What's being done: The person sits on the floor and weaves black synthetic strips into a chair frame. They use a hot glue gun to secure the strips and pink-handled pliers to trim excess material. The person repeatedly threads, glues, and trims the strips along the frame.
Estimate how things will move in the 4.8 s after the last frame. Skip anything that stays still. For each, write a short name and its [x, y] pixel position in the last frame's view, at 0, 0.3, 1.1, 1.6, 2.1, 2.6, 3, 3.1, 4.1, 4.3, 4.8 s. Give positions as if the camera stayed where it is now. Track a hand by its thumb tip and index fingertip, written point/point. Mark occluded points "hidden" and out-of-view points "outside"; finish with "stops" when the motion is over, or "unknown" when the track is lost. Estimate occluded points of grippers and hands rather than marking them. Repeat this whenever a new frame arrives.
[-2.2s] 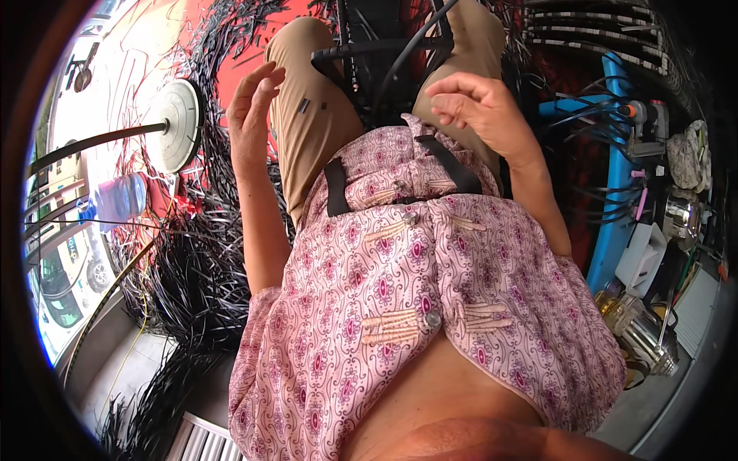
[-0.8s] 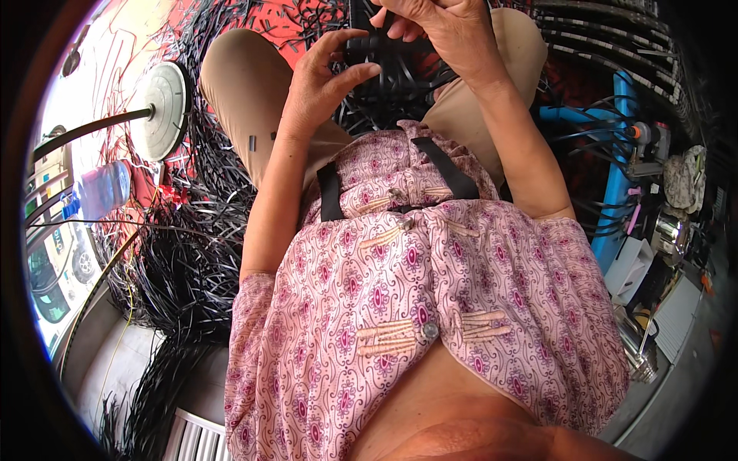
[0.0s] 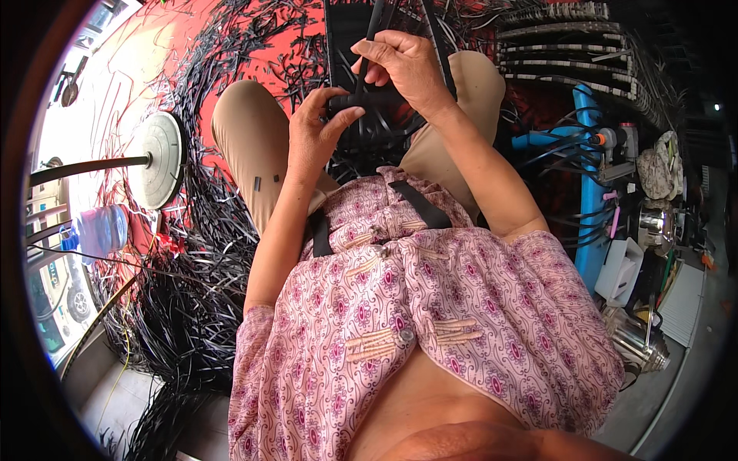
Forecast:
black metal chair frame: [381, 75] [383, 80] [384, 92] [388, 103] [388, 77] [378, 75] [374, 70] [373, 70] [372, 69] [379, 76] [373, 71]
black weaving strip: [369, 46] [358, 54] [348, 65] [358, 84] [374, 115] [365, 149] [361, 86] [358, 85] [371, 108] [375, 103] [363, 108]
left hand: [361, 111]/[346, 96] [360, 107]/[344, 96] [354, 107]/[339, 89] [353, 98]/[353, 80] [350, 100]/[358, 82] [349, 115]/[357, 82] [366, 101]/[345, 92] [366, 101]/[345, 92] [358, 100]/[360, 78] [372, 92]/[375, 87] [369, 82]/[377, 83]
right hand: [357, 45]/[354, 58] [350, 23]/[339, 28] [354, 35]/[344, 35] [332, 17]/[319, 24] [371, 121]/[375, 114] [350, 123]/[351, 138] [365, 73]/[365, 51] [358, 75]/[358, 52] [385, 75]/[387, 66] [390, 116]/[383, 109] [368, 126]/[361, 120]

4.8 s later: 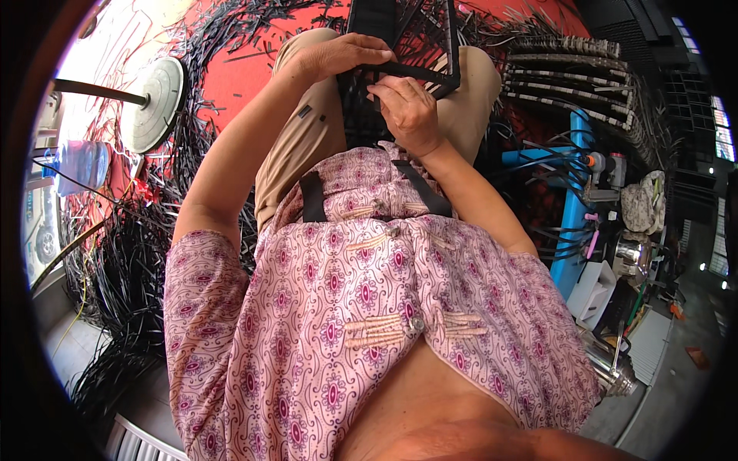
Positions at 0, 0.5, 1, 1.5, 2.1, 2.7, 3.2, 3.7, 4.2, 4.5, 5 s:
black metal chair frame: [398, 44] [400, 38] [400, 49] [406, 45] [404, 38] outside stops
black weaving strip: [376, 81] [382, 55] [386, 63] [389, 84] [377, 73] [381, 64] [384, 70] [383, 69] [394, 50] [393, 46] [394, 43]
left hand: [389, 57]/[393, 62] [368, 51]/[380, 43] [388, 74]/[391, 57] [389, 70]/[400, 60] [401, 35]/[397, 64] [385, 39]/[387, 59] [375, 74]/[374, 68] [375, 67]/[376, 66] [379, 66]/[376, 62] [375, 68]/[373, 64] [382, 77]/[381, 60]
right hand: [378, 97]/[374, 89] [382, 55]/[390, 56] [364, 55]/[371, 59] [420, 69]/[426, 61] [388, 93]/[386, 81] [376, 79]/[387, 72] [372, 73]/[390, 53] [373, 74]/[390, 50] [371, 83]/[393, 69] [372, 80]/[394, 74] [375, 77]/[396, 74]

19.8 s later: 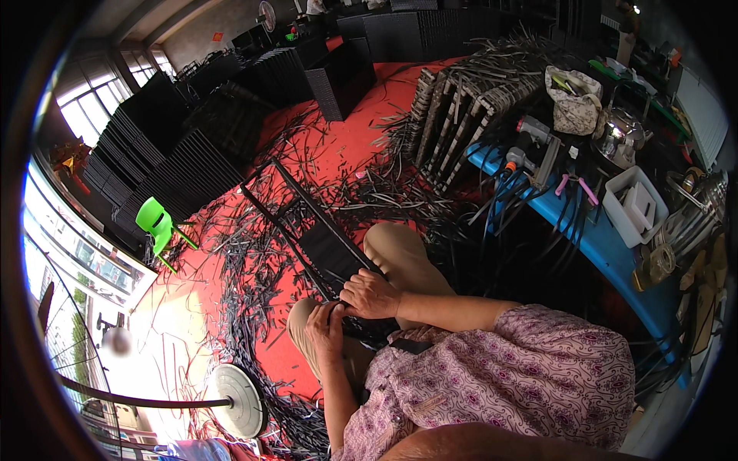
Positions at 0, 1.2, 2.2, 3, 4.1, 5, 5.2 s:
black metal chair frame: [321, 240] [318, 274] [306, 245] [327, 257] [317, 241] [318, 260] [315, 260]
gray pneumatic staple gun: [533, 148] [533, 148] [533, 148] [533, 148] [568, 143] [369, 304] [362, 302]
left hand: [339, 306]/[336, 305] [287, 264]/[296, 266] [294, 276]/[285, 260] [287, 274]/[280, 250] [306, 261]/[303, 241] [297, 259]/[298, 242] [297, 259]/[297, 243]
right hand: [345, 310]/[351, 298] [296, 287]/[302, 255] [294, 281]/[280, 237] [391, 203]/[407, 157] [562, 139]/[578, 126] [402, 320]/[361, 285] [394, 311]/[351, 287]

